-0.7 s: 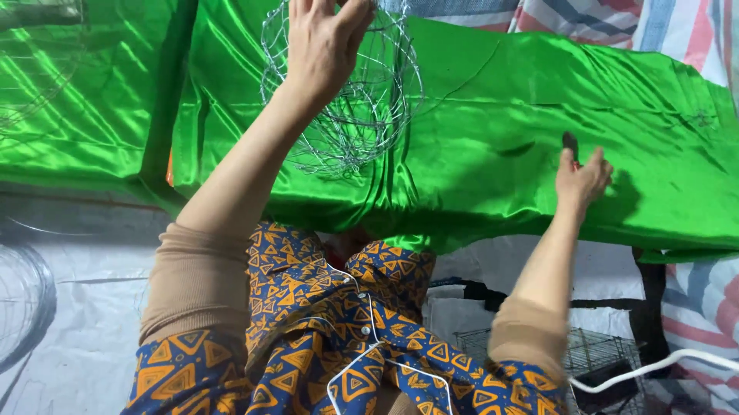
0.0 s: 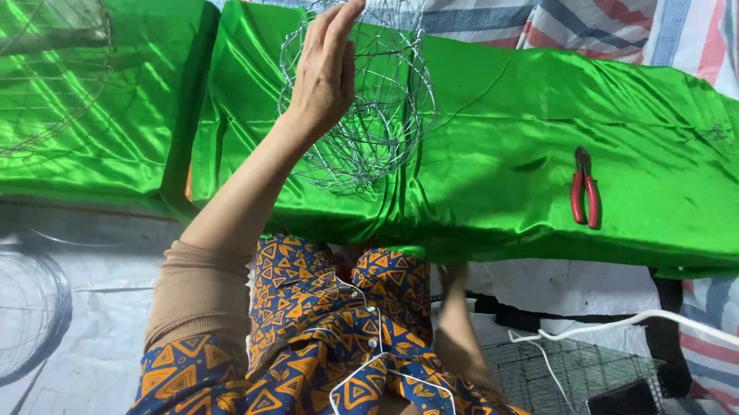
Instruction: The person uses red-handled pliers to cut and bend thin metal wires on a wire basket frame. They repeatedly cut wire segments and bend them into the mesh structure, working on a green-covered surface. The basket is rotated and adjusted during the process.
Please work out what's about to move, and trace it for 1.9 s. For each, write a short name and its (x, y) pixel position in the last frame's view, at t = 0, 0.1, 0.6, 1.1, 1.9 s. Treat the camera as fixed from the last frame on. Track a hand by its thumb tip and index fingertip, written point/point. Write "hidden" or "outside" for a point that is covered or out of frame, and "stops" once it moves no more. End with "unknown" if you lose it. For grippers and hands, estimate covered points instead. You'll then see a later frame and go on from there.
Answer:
left hand: (352, 38)/(357, 3) (347, 39)/(355, 5) (357, 58)/(337, 9) (312, 51)/(310, 15) (328, 35)/(314, 6)
right hand: (471, 260)/(466, 257) (463, 257)/(459, 253) (406, 263)/(408, 255) (407, 146)/(410, 131) (373, 109)/(375, 106)

